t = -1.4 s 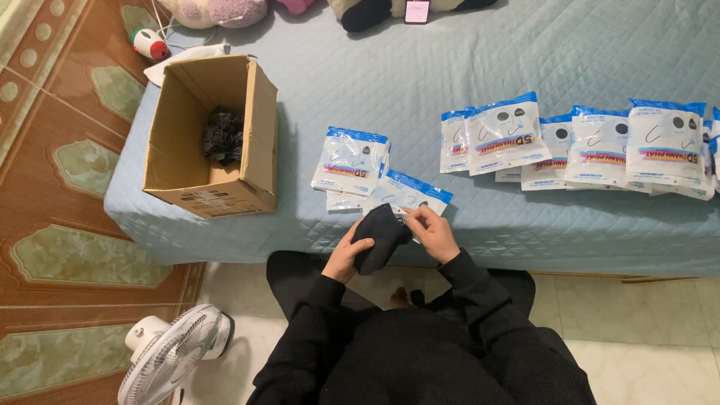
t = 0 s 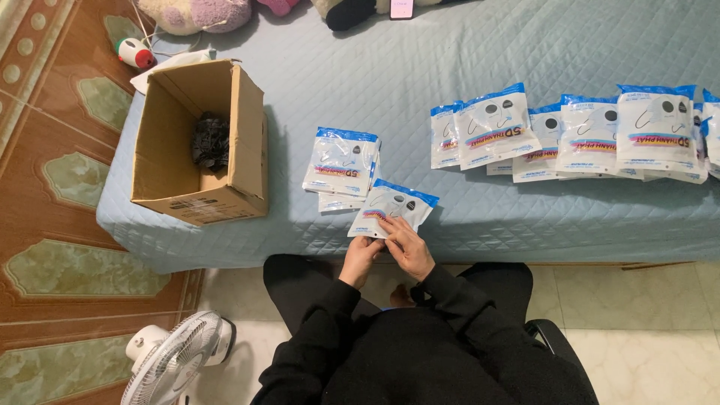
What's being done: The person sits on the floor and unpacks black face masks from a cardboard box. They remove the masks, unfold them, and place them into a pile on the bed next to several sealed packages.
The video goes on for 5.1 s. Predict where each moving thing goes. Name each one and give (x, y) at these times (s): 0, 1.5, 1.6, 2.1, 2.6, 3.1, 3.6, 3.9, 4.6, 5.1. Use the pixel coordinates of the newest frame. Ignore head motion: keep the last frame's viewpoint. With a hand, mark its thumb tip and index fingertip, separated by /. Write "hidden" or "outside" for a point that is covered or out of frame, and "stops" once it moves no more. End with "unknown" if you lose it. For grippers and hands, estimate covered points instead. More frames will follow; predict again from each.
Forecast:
white and blue mask package: (393, 211) (568, 125) (575, 125) (570, 132) stops
bundle of black masks: (209, 142) (209, 142) (209, 142) (209, 142) (209, 142) (209, 142) (209, 142) (209, 142) (209, 142) (224, 145)
left hand: (389, 235)/(388, 224) (390, 244)/(396, 236) (388, 243)/(394, 235) (375, 241)/(381, 234) (329, 234)/(336, 221) (158, 180)/(164, 167) (192, 135)/(197, 127) (210, 133)/(214, 132) (191, 127)/(198, 121) (223, 133)/(229, 126)
right hand: (382, 241)/(385, 242) (589, 142)/(593, 136) (596, 137)/(598, 134) (598, 130)/(628, 119) (395, 180)/(397, 161) (357, 186)/(364, 169) stops

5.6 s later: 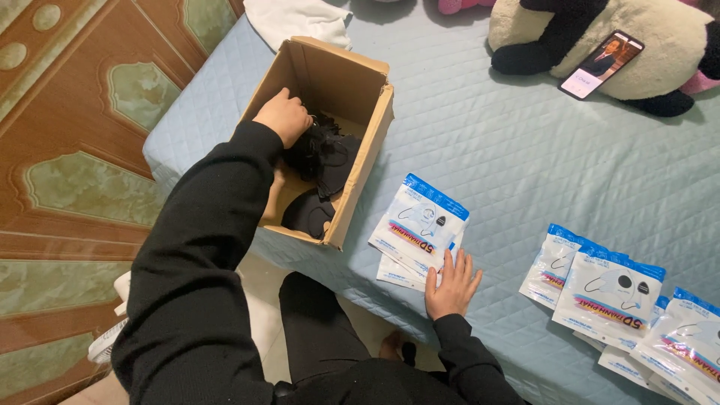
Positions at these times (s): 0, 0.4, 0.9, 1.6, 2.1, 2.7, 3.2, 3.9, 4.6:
bundle of black masks: (312, 144) (298, 146) (303, 152) (309, 150) (315, 221) (434, 362) (474, 400) (485, 384) (494, 367)
left hand: (298, 124)/(297, 126) (263, 132)/(270, 126) (287, 134)/(290, 130) (292, 135)/(299, 133) (287, 230)/(291, 192) (435, 376)/(431, 349) outside/(468, 376) (466, 391)/(462, 364) (471, 382)/(476, 359)
right hand: (431, 269)/(447, 251) (430, 266)/(446, 250) (430, 266)/(446, 250) (430, 267)/(446, 250) (438, 267)/(459, 249) (434, 360)/(434, 343) (474, 385)/(478, 378) (482, 386)/(484, 365) outside/(498, 367)

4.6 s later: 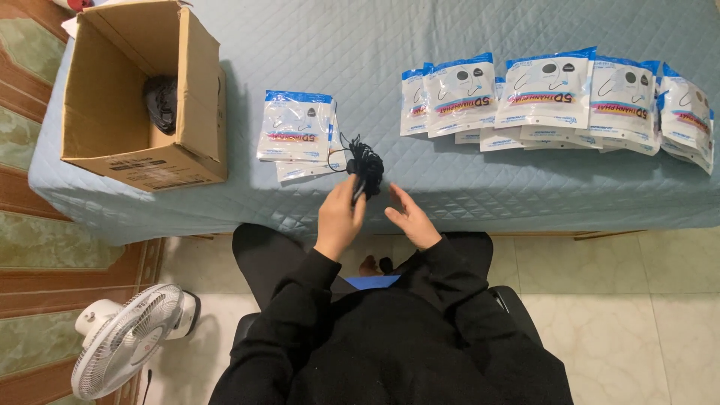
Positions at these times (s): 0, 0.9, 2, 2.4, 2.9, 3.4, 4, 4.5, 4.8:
stack of flat empty mask bags: (298, 133) (298, 133) (298, 133) (294, 133) (266, 124) stops
bundle of black masks: (364, 168) (393, 189) (431, 158) (412, 151) (408, 151) (409, 153) (398, 182) (382, 176) (401, 193)
left hand: (362, 196)/(355, 175) (379, 195)/(367, 171) (389, 174)/(390, 171) (341, 176)/(341, 144) (306, 149)/(304, 135) (368, 172)/(366, 152) (381, 183)/(374, 175) (362, 182)/(361, 167) (385, 195)/(387, 176)
right hand: (384, 210)/(392, 184) (416, 191)/(394, 188) (454, 166)/(437, 159) (431, 157)/(420, 150) (418, 159)/(413, 156) (419, 161)/(417, 161) (405, 192)/(405, 168) (426, 174)/(409, 180) (409, 186)/(397, 181)

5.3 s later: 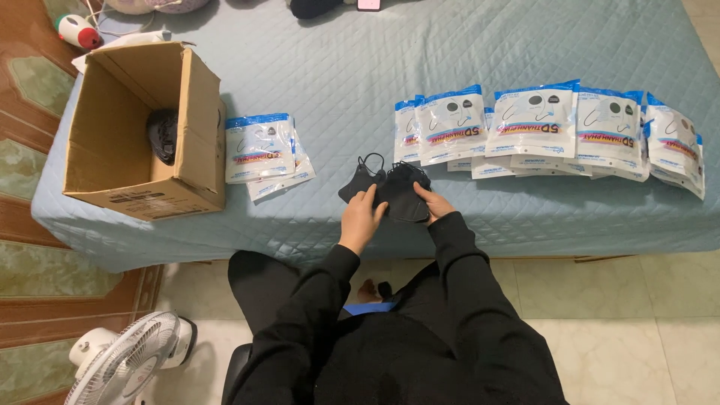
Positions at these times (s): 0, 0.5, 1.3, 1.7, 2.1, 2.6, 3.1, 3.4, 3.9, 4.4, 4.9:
bundle of black masks: (404, 194) (403, 194) (410, 190) (395, 191) (409, 186) (410, 187) (408, 188) (407, 187) (407, 188) (417, 188) (414, 185)
single black face mask: hidden (394, 193) (365, 186) (355, 180) (355, 180) (355, 180) (355, 180) (355, 180) (355, 180) hidden hidden
single black face mask: hidden hidden hidden hidden hidden hidden hidden hidden (402, 189) (378, 183) (347, 149)
left hand: (385, 203)/(375, 188) (373, 190)/(373, 186) (351, 195)/(341, 181) (368, 208)/(364, 186) (363, 205)/(357, 185) (361, 193)/(354, 181) (388, 199)/(374, 182) (387, 198)/(377, 183) (383, 200)/(379, 192) (356, 179)/(358, 170) (324, 168)/(321, 158)
right hand: (416, 185)/(405, 186) (417, 188)/(406, 188) (419, 184)/(407, 178) (406, 185)/(398, 183) (424, 180)/(411, 173) (427, 178)/(412, 176) (422, 181)/(411, 179) (420, 184)/(410, 182) (420, 184)/(411, 179) (423, 182)/(412, 178) (429, 179)/(414, 176)

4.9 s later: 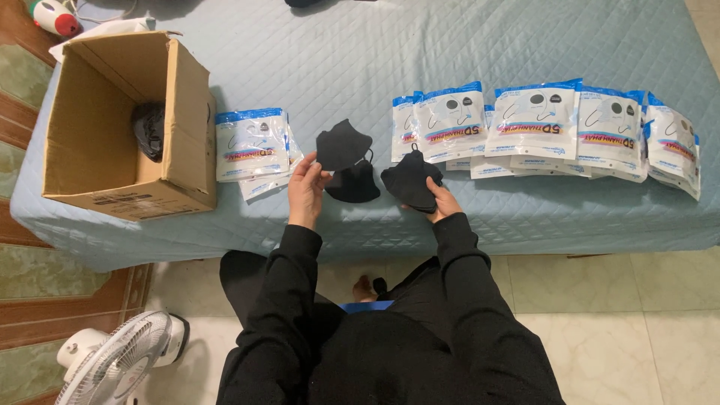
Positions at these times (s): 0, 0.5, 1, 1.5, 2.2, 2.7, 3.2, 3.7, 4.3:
single black face mask: (343, 146) (352, 181) stops
left hand: (319, 164)/(315, 154) (328, 189)/(328, 179) (332, 189)/(329, 176) (363, 205)/(356, 181) (362, 205)/(356, 180) (362, 205)/(356, 181) (362, 205)/(356, 180) (370, 193)/(362, 175) (373, 191)/(374, 189)
right hand: (427, 177)/(412, 173) (427, 177)/(410, 174) (426, 177)/(409, 172) (426, 181)/(409, 174) (423, 184)/(411, 177) (422, 185)/(411, 176) (417, 188)/(410, 177) stops

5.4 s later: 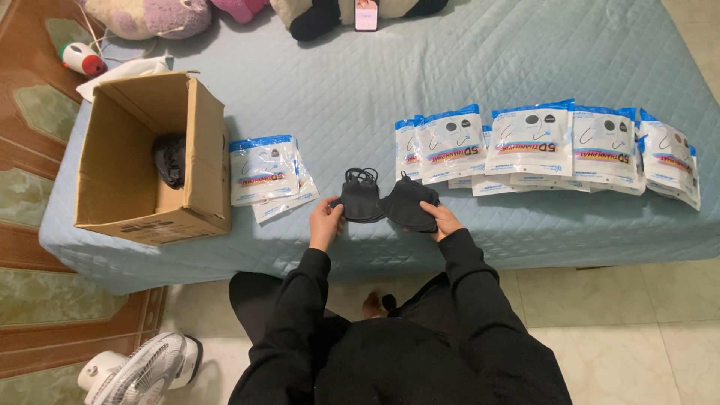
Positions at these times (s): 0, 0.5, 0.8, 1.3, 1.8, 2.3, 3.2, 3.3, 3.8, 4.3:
single black face mask: hidden hidden hidden hidden (399, 206) (354, 186) (363, 203) stops
left hand: (341, 207)/(339, 200) (343, 206)/(340, 199) (337, 209)/(332, 199) (379, 216)/(370, 203) (379, 216)/(376, 213) (336, 199)/(333, 189) (342, 206)/(340, 199) (343, 206)/(341, 200) (344, 206)/(343, 200) (337, 209)/(334, 200)
right hand: (418, 202)/(411, 193) (418, 200)/(408, 197) (417, 204)/(410, 196) (409, 209)/(407, 196) (409, 207)/(405, 198) (414, 203)/(411, 193) (404, 207)/(395, 201) (404, 208)/(395, 202) (405, 207)/(396, 200) (415, 199)/(406, 191)

